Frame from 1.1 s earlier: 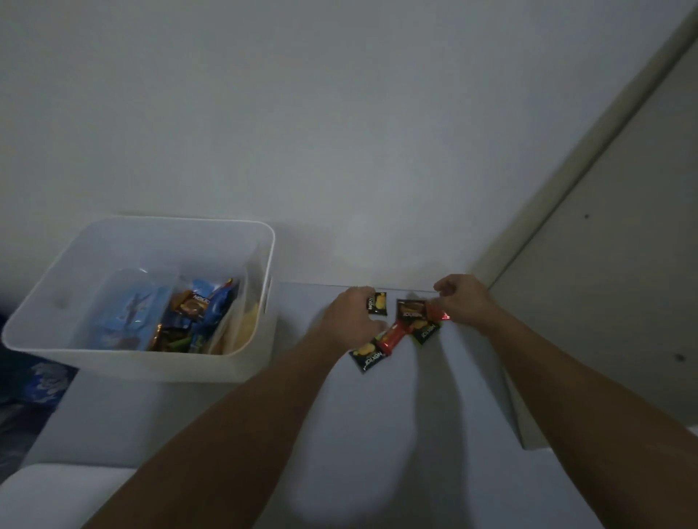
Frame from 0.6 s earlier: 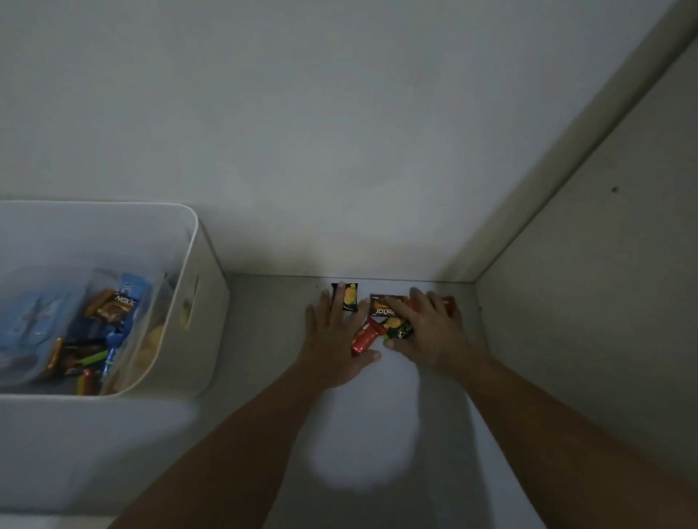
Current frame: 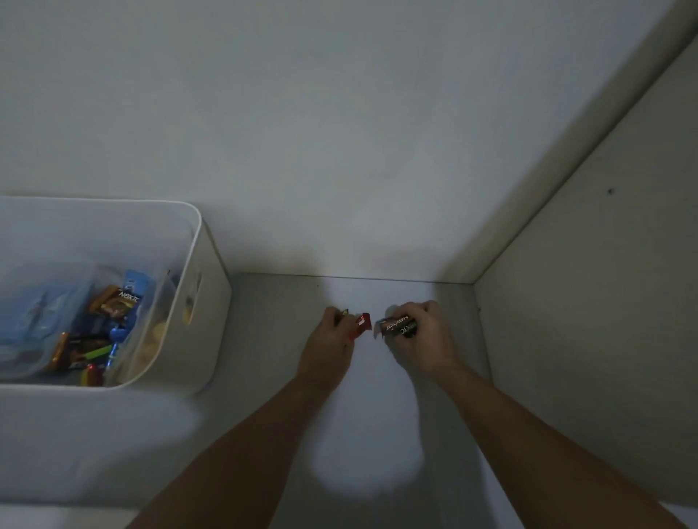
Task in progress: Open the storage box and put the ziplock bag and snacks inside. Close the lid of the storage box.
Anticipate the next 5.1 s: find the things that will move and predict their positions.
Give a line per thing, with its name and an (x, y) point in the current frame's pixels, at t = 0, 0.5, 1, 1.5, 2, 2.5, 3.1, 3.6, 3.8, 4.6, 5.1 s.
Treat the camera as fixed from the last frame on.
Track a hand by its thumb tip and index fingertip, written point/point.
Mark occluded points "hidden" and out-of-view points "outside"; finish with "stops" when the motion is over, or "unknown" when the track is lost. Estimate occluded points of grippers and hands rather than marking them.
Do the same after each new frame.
bunch of red and black-yellow snack packets: (356, 323) (236, 263) (2, 260) hidden hidden hidden hidden hidden hidden hidden hidden
bunch of brown, black and red snack packets: (398, 326) (301, 264) (69, 272) hidden hidden hidden hidden hidden hidden hidden hidden
white storage box lid: (65, 518) (65, 518) (65, 518) (65, 518) (65, 518) (133, 505) (136, 462) (120, 309) (137, 272) (179, 261) (180, 262)
left hand: (351, 337)/(357, 325) (234, 278)/(244, 252) (25, 267)/(18, 236) outside outside outside outside outside outside outside outside
right hand: (390, 335)/(389, 321) (300, 279)/(290, 256) (53, 287)/(79, 248) (54, 342)/(53, 330) outside outside outside outside/(52, 448) (55, 392)/(81, 362) (161, 301)/(176, 287) (156, 293)/(154, 298)

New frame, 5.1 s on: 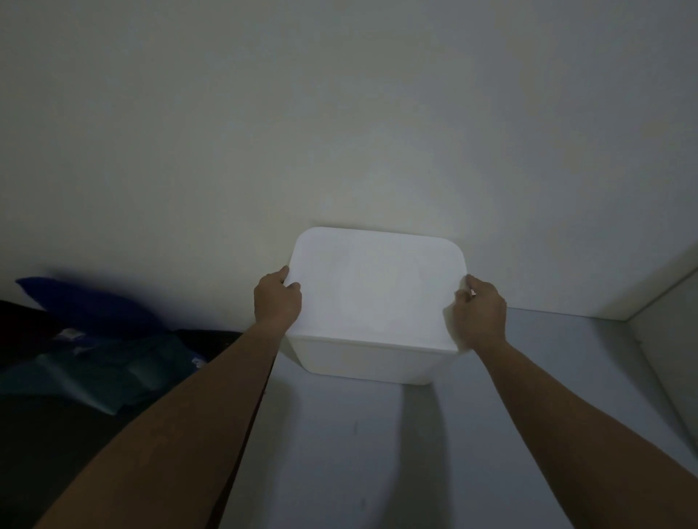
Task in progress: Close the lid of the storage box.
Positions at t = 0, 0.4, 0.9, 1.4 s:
left hand: (292, 284)/(285, 271) (291, 283)/(285, 265) (308, 286)/(307, 250) (313, 279)/(309, 246)
right hand: (468, 296)/(462, 300) (467, 298)/(466, 303) (460, 314)/(462, 290) (459, 315)/(459, 296)

